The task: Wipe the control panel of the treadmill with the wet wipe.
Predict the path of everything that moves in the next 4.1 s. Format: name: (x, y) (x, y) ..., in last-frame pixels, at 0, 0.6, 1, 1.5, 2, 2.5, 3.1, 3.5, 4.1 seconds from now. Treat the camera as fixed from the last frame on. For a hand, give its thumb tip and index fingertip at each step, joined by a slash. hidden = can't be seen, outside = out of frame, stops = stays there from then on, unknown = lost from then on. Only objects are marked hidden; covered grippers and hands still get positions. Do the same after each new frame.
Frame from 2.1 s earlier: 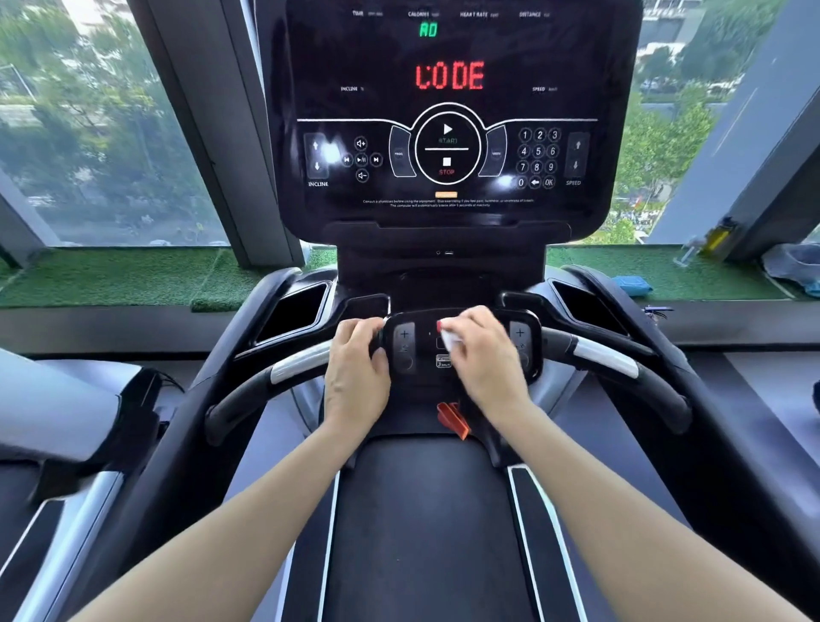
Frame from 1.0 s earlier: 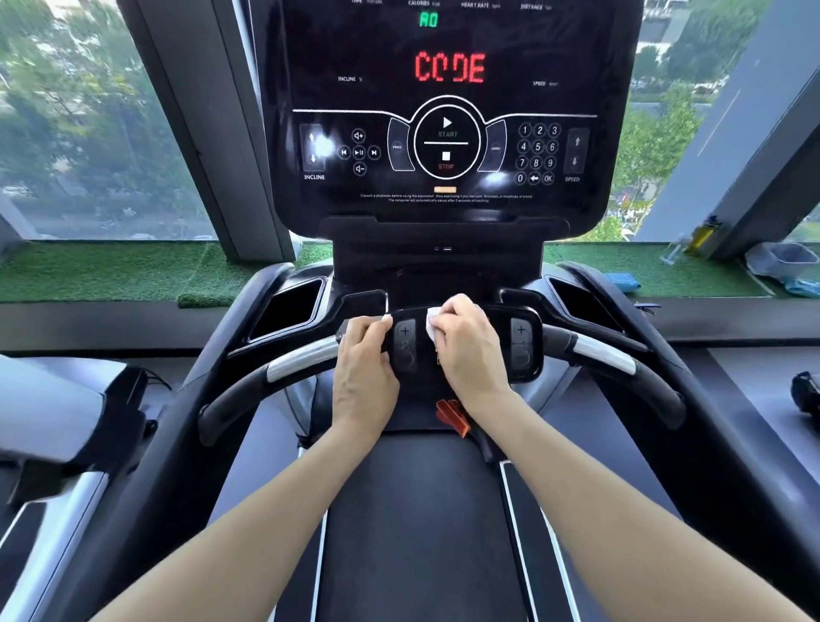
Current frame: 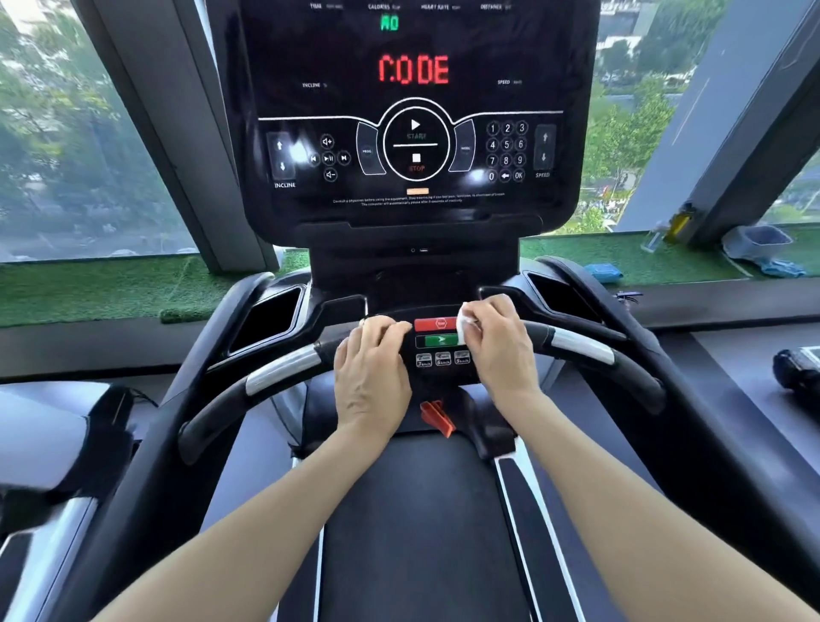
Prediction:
white wet wipe: (464, 324) (478, 324) (462, 320) (508, 337) (508, 340) (508, 326) (508, 378) (513, 333) (512, 370)
left hand: (391, 364)/(402, 328) (433, 369)/(447, 339) (434, 368)/(448, 341) (431, 370)/(447, 339) (429, 372)/(448, 339) (430, 374)/(446, 340) (434, 368)/(450, 340) stops
right hand: (474, 317)/(467, 319) (489, 317)/(481, 324) (466, 319)/(467, 333) (516, 335)/(516, 343) (523, 330)/(515, 339) (522, 316)/(514, 316) (526, 374)/(512, 373) (529, 331)/(517, 326) (532, 368)/(510, 382)

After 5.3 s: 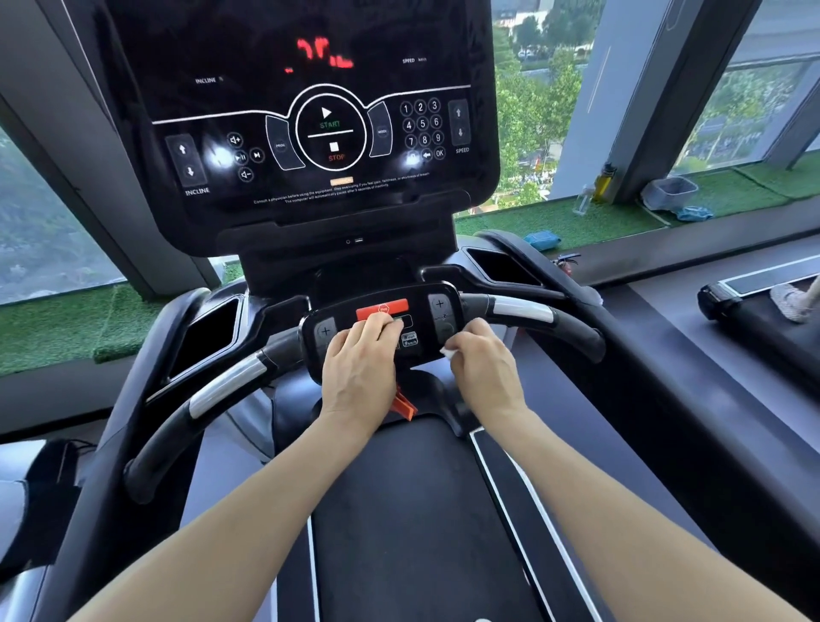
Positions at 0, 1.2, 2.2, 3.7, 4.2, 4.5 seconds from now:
white wet wipe: (448, 351) (405, 336) (344, 344) (386, 356) (338, 301) (334, 308)
left hand: (380, 360)/(395, 327) (314, 374)/(313, 343) (311, 374)/(309, 341) (302, 388)/(304, 356) (290, 382)/(291, 351) (277, 389)/(277, 357)
right hand: (460, 344)/(451, 346) (418, 330)/(410, 329) (353, 345)/(345, 348) (397, 346)/(391, 352) (340, 289)/(339, 297) (304, 329)/(301, 338)

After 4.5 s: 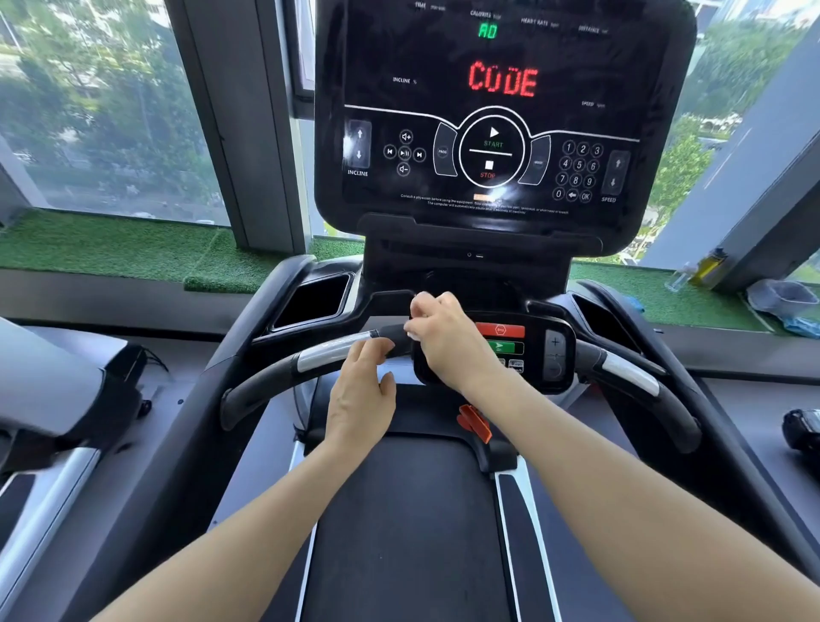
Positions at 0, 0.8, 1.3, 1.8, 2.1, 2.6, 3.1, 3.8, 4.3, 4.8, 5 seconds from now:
white wet wipe: (455, 313) (446, 328) (525, 315) (554, 375) (550, 392) (456, 395) (421, 380) (423, 387) (430, 376) (420, 374) (427, 385)
left hand: (382, 371)/(390, 342) (405, 371)/(410, 342) (421, 371)/(417, 340) (426, 378)/(414, 342) (427, 377)/(415, 345) (395, 390)/(400, 364) (369, 398)/(378, 372) (400, 385)/(409, 360) (394, 384)/(401, 360) (386, 383)/(394, 357) (396, 384)/(404, 360)
right hand: (423, 325)/(415, 331) (452, 321)/(448, 323) (543, 315)/(536, 318) (575, 382)/(553, 380) (566, 391)/(554, 397) (464, 391)/(460, 390) (445, 401)/(430, 397) (436, 416)/(432, 406) (441, 367)/(440, 371) (448, 410)/(438, 406) (478, 417)/(480, 415)

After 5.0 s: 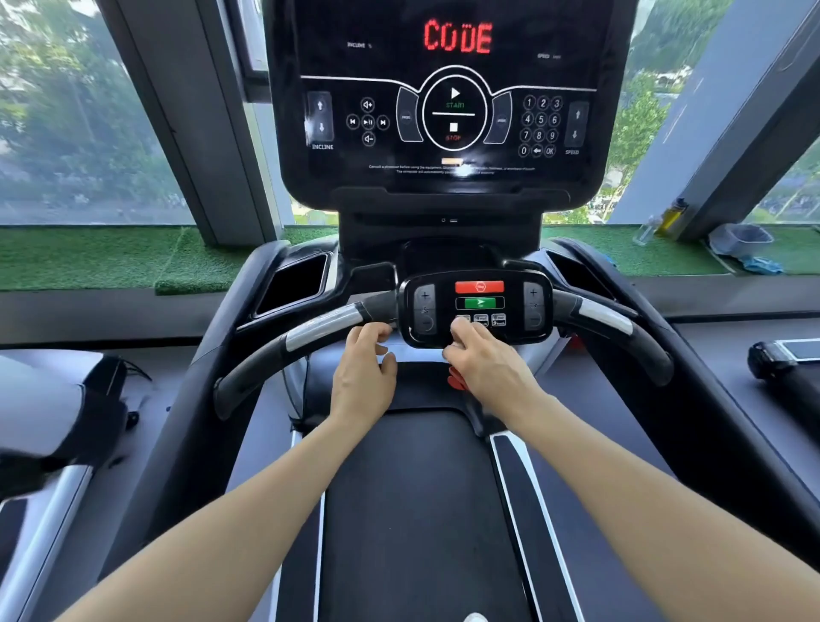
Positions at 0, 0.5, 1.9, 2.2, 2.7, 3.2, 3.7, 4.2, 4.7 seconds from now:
white wet wipe: (416, 348) (437, 374) (439, 330) (461, 327) (507, 320) (551, 321) (561, 314) (538, 351) (553, 314)
left hand: (385, 351)/(391, 328) (427, 353)/(430, 354) (399, 346)/(398, 330) (402, 349)/(410, 326) (439, 355)/(449, 330) (491, 353)/(502, 327) (504, 349)/(515, 324) (506, 350)/(517, 328) (502, 357)/(514, 336)
right hand: (468, 373)/(469, 370) (446, 366)/(449, 360) (458, 373)/(449, 365) (489, 371)/(479, 362) (523, 348)/(512, 342) (571, 361)/(563, 353) (570, 316)/(561, 310) (540, 345)/(535, 351) (570, 318)/(554, 312)

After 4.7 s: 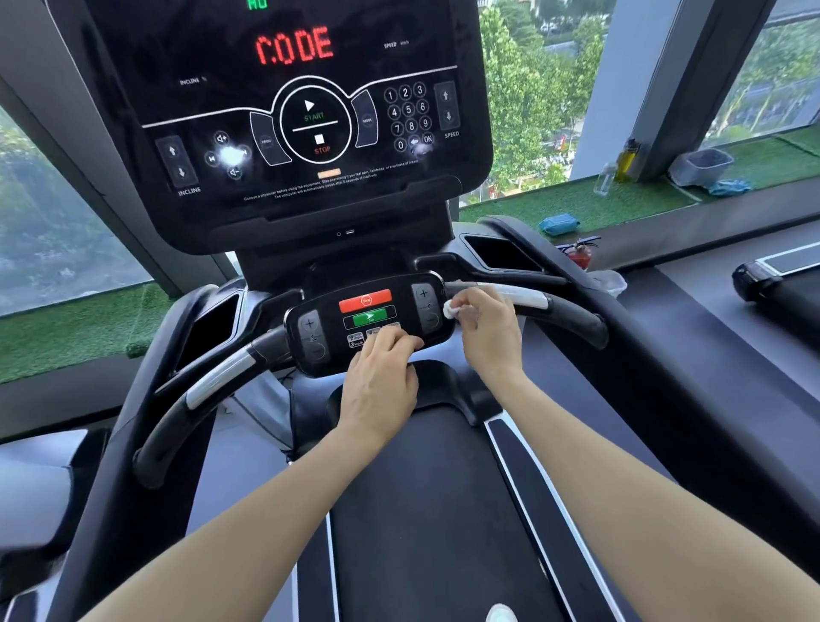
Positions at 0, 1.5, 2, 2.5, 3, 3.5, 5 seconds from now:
white wet wipe: (451, 309) (452, 334) (459, 341) (448, 336) (447, 343) (395, 365) (449, 357)
left hand: (403, 367)/(414, 342) (385, 386)/(400, 360) (383, 388)/(397, 360) (386, 391)/(399, 363) (373, 386)/(388, 364) (331, 408)/(347, 381) (373, 397)/(391, 365)
right hand: (469, 309)/(452, 307) (467, 335)/(458, 333) (474, 334)/(463, 332) (464, 333)/(444, 337) (458, 347)/(442, 343) (405, 364)/(397, 361) (469, 345)/(462, 344)

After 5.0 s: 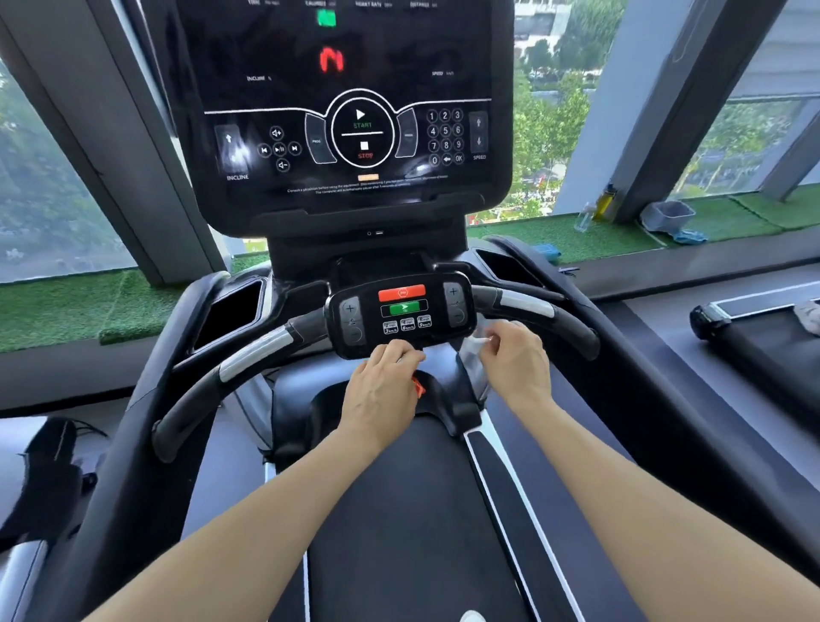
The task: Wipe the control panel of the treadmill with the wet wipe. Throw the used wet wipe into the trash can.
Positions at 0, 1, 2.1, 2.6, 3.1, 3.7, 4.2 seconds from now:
white wet wipe: (474, 349) outside outside outside outside (747, 250) (667, 230)
left hand: (406, 379)/(422, 352) outside outside outside outside/(811, 324) (727, 256)/(720, 252) (655, 231)/(648, 229)
right hand: (494, 339)/(486, 338) outside outside outside outside (747, 243)/(747, 247) (664, 226)/(666, 228)

